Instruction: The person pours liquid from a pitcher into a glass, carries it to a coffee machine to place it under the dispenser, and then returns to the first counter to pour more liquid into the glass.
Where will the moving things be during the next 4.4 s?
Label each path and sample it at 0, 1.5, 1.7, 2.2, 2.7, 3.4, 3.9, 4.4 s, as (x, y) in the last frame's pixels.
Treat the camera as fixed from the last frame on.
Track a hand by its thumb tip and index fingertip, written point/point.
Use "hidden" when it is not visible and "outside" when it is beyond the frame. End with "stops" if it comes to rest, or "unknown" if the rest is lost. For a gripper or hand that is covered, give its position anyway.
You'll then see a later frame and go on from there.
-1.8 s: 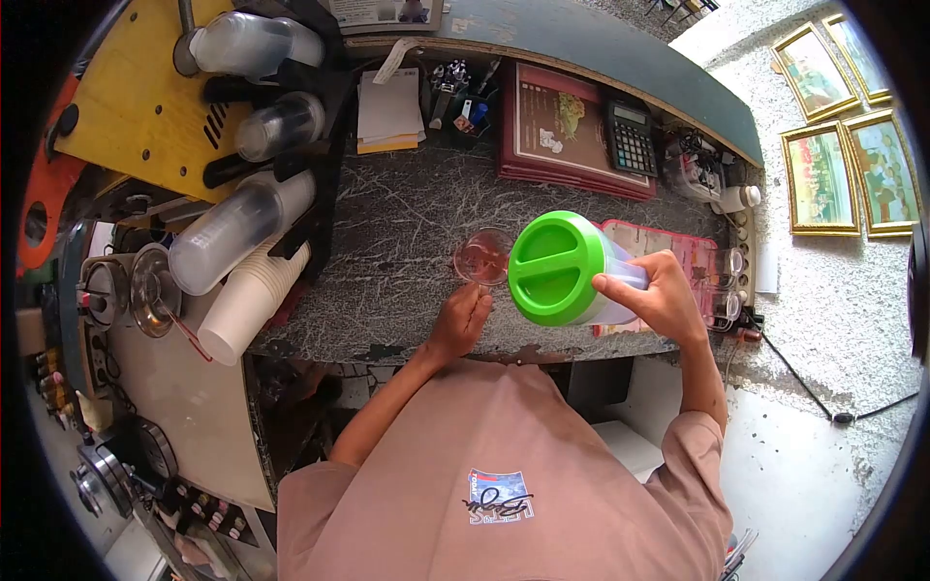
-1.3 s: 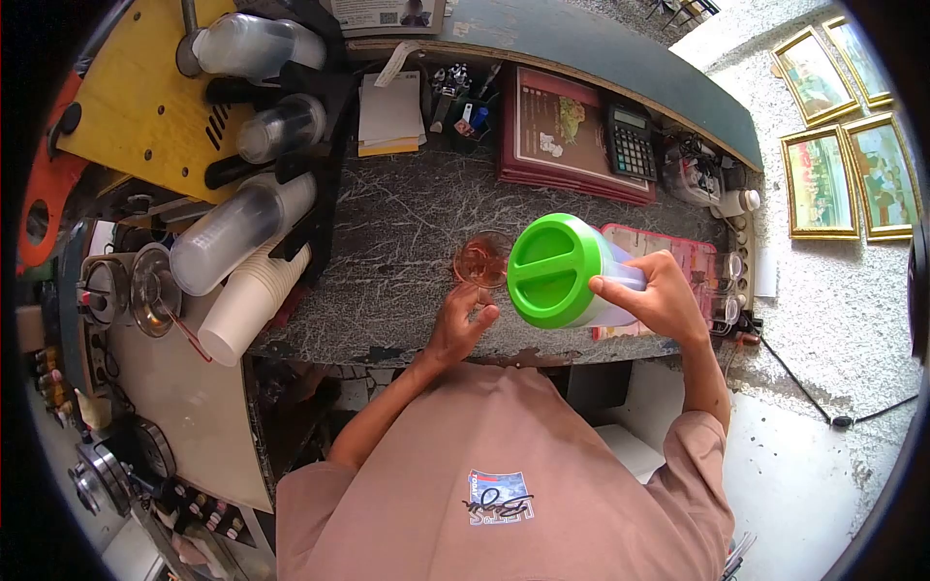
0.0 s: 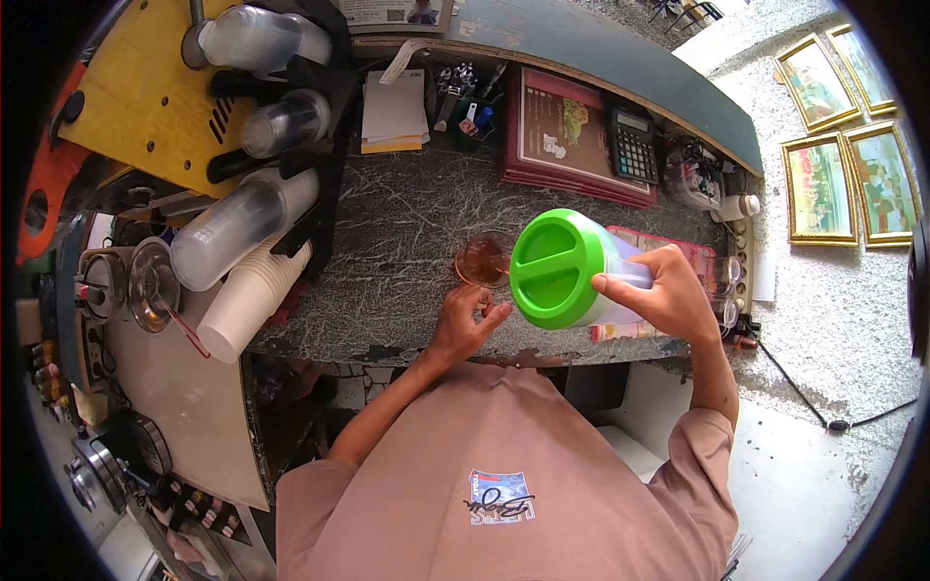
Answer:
plastic pitcher with green lid: (575, 270) (577, 269) (575, 268) (571, 279) (649, 278) (665, 276) stops
clear glass mug: (482, 263) (484, 263) (483, 262) (486, 261) (488, 260) (485, 260) (488, 261) (440, 236)
left hand: (509, 307)/(485, 312) (496, 291)/(481, 314) (496, 291)/(481, 313) (496, 292)/(485, 309) (495, 292)/(489, 311) (494, 291)/(488, 302) (497, 292)/(488, 291) (450, 267)/(442, 275)
right hand: (597, 285)/(610, 291) (601, 284)/(610, 290) (601, 284)/(610, 290) (624, 298)/(615, 307) (691, 322)/(675, 349) (698, 327)/(690, 320) (485, 283)/(503, 243) (437, 262)/(451, 215)

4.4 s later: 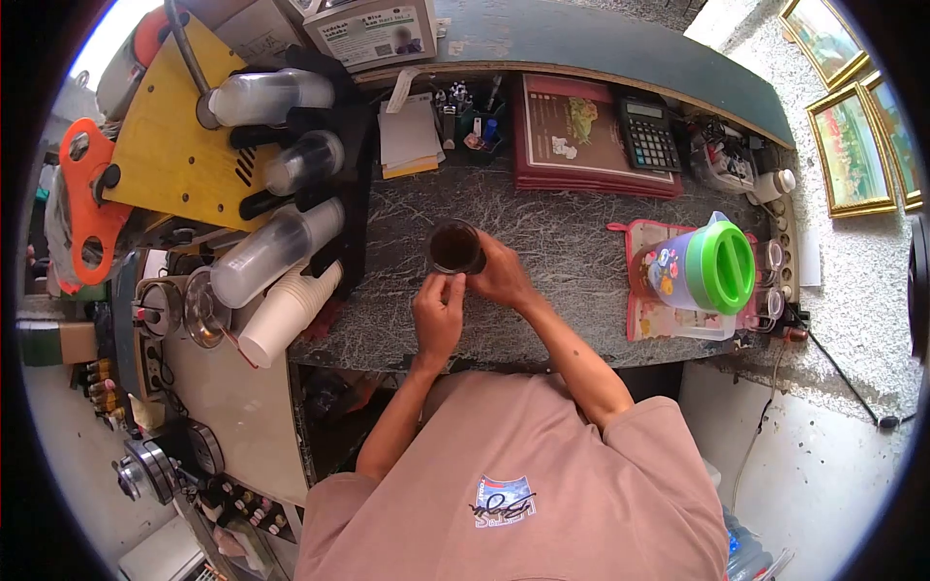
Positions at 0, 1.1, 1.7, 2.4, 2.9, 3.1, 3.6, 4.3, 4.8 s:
clear glass mug: (455, 248) (392, 225) stops
clear glass mug: (767, 304) (767, 304) (772, 301) (678, 397) (536, 302) (503, 276) stops
left hand: (463, 277)/(458, 285) (408, 277)/(395, 271) (540, 330)/(538, 326) (547, 346)/(543, 336) (545, 334)/(510, 267) (515, 299)/(477, 248) (515, 291)/(476, 246) (516, 289)/(474, 249) (507, 299)/(492, 306)
right hand: (456, 273)/(466, 227) (497, 289)/(499, 272) (759, 291)/(782, 296) (696, 400)/(691, 391) (565, 280)/(529, 273) (535, 255)/(486, 255) (522, 258)/(469, 267) (722, 341)/(723, 338) (732, 304)/(714, 330)

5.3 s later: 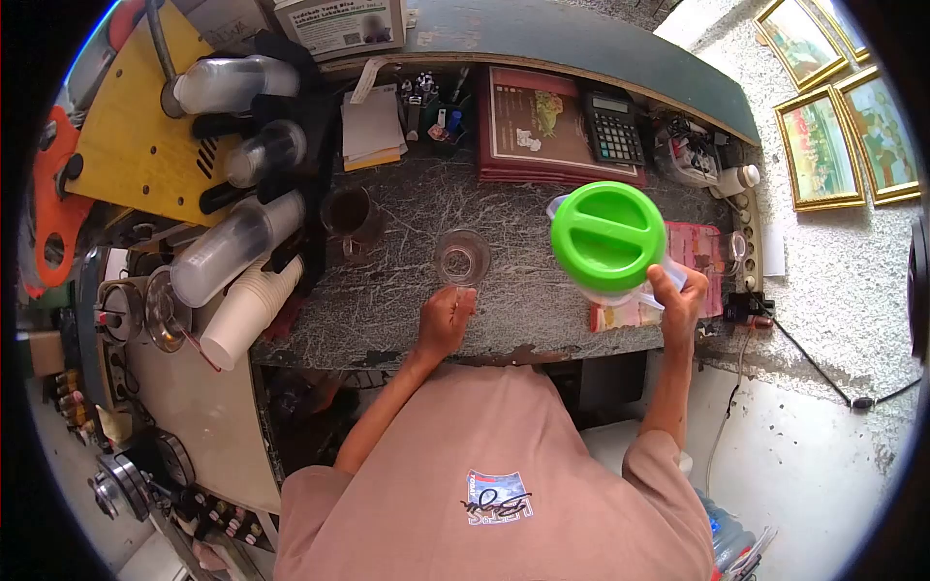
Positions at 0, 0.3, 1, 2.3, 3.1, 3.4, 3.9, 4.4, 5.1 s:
plastic pitcher with green lid: (610, 244) (560, 262) (539, 259) stops
right hand: (657, 262)/(653, 282) (591, 283)/(602, 288) (546, 279)/(565, 278) (539, 278)/(563, 281) (542, 282)/(564, 274) (541, 283)/(566, 274) (539, 282)/(568, 277) stops

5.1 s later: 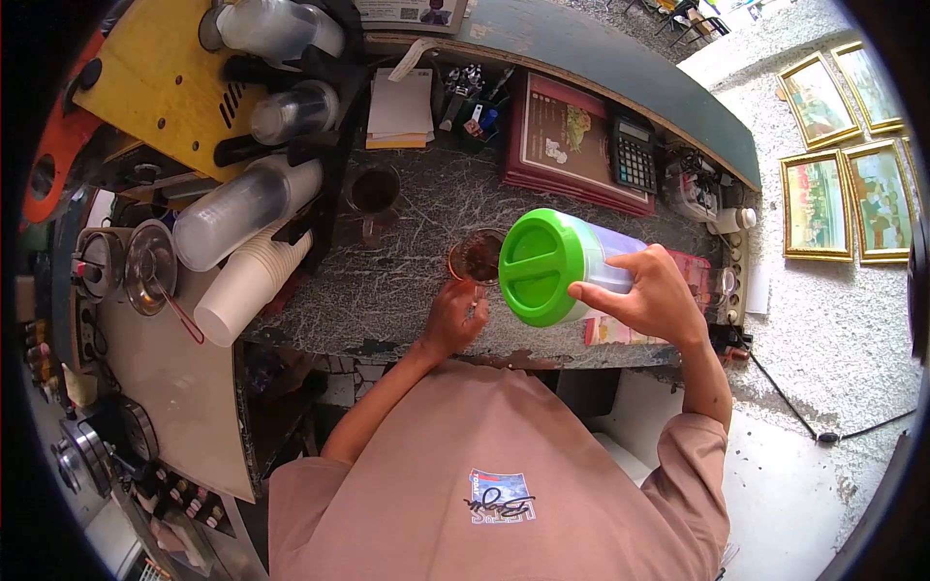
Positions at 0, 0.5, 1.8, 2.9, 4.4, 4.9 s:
plastic pitcher with green lid: (567, 267) (565, 268) (673, 278) stops
clear glass mug: (475, 259) (474, 258) (480, 258) (487, 261) (193, 438) (186, 473)
left hand: (483, 305)/(479, 303) (483, 305)/(479, 300) (477, 303)/(476, 309) (476, 304)/(475, 301) (212, 450)/(210, 455) (206, 476)/(215, 490)
right hand: (578, 289)/(594, 292) (580, 291)/(597, 295) (703, 317)/(682, 332) (473, 291)/(479, 229) (215, 442)/(190, 419) (206, 473)/(180, 458)

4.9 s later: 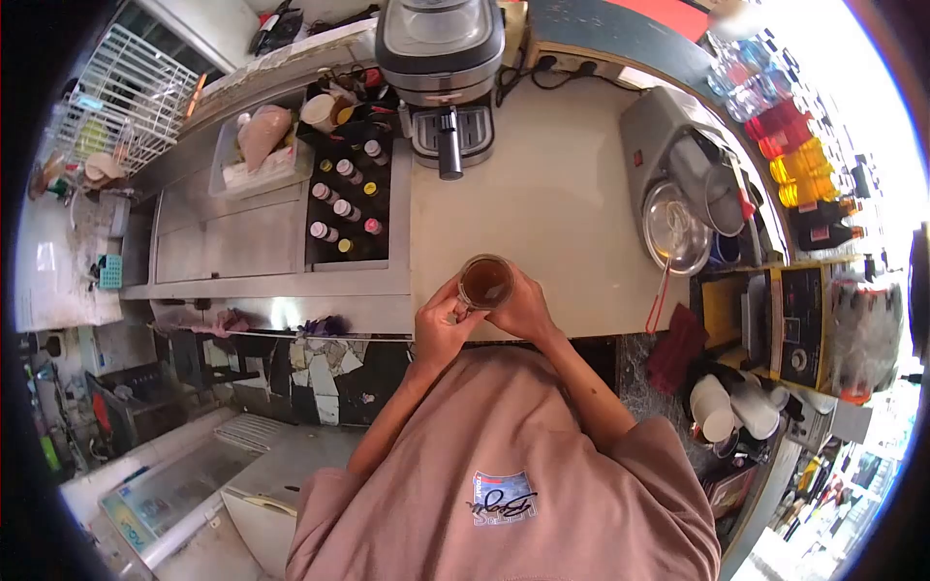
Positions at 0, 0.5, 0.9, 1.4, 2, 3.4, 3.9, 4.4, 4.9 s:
clear glass mug: (485, 283) (457, 239) (450, 210) (446, 200) (447, 204) (439, 196) stops
left hand: (482, 310)/(460, 320) (457, 266)/(436, 277) (448, 234)/(431, 238) (443, 223)/(430, 223) (451, 226)/(423, 206) (433, 223)/(409, 200) (499, 302)/(496, 306) (630, 439)/(628, 433) (699, 455)/(721, 421)
right hand: (477, 303)/(488, 259) (452, 262)/(459, 222) (443, 234)/(455, 190) (438, 222)/(453, 180) (447, 228)/(459, 186) (458, 230)/(475, 189) (552, 326)/(553, 313) (645, 444)/(647, 442) (703, 438)/(724, 428)

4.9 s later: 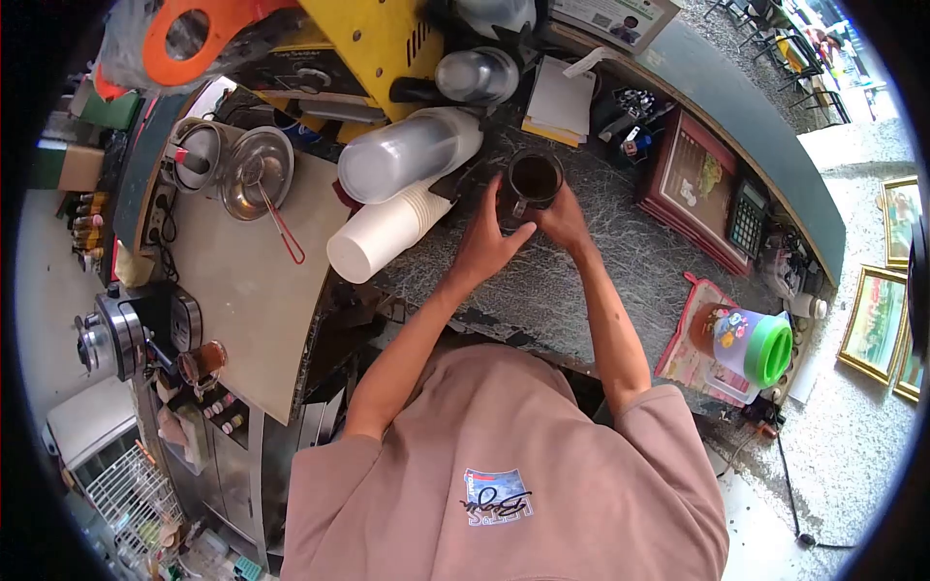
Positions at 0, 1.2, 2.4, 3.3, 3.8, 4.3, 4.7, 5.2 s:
clear glass mug: (530, 184) (366, 341) (211, 396) (209, 401) (210, 400) (211, 396) stops
left hand: (532, 227)/(500, 171) (394, 357)/(358, 315) (240, 393)/(221, 385) (236, 399)/(217, 393) (239, 398)/(218, 391) (239, 396)/(217, 385) (233, 399)/(214, 380) (237, 400)/(221, 379)
right hand: (517, 206)/(535, 161) (392, 343)/(385, 303) (244, 393)/(223, 367) (242, 398)/(220, 375) (241, 398)/(222, 375) (242, 393)/(224, 374) (248, 388)/(224, 367) (249, 389)/(223, 368)

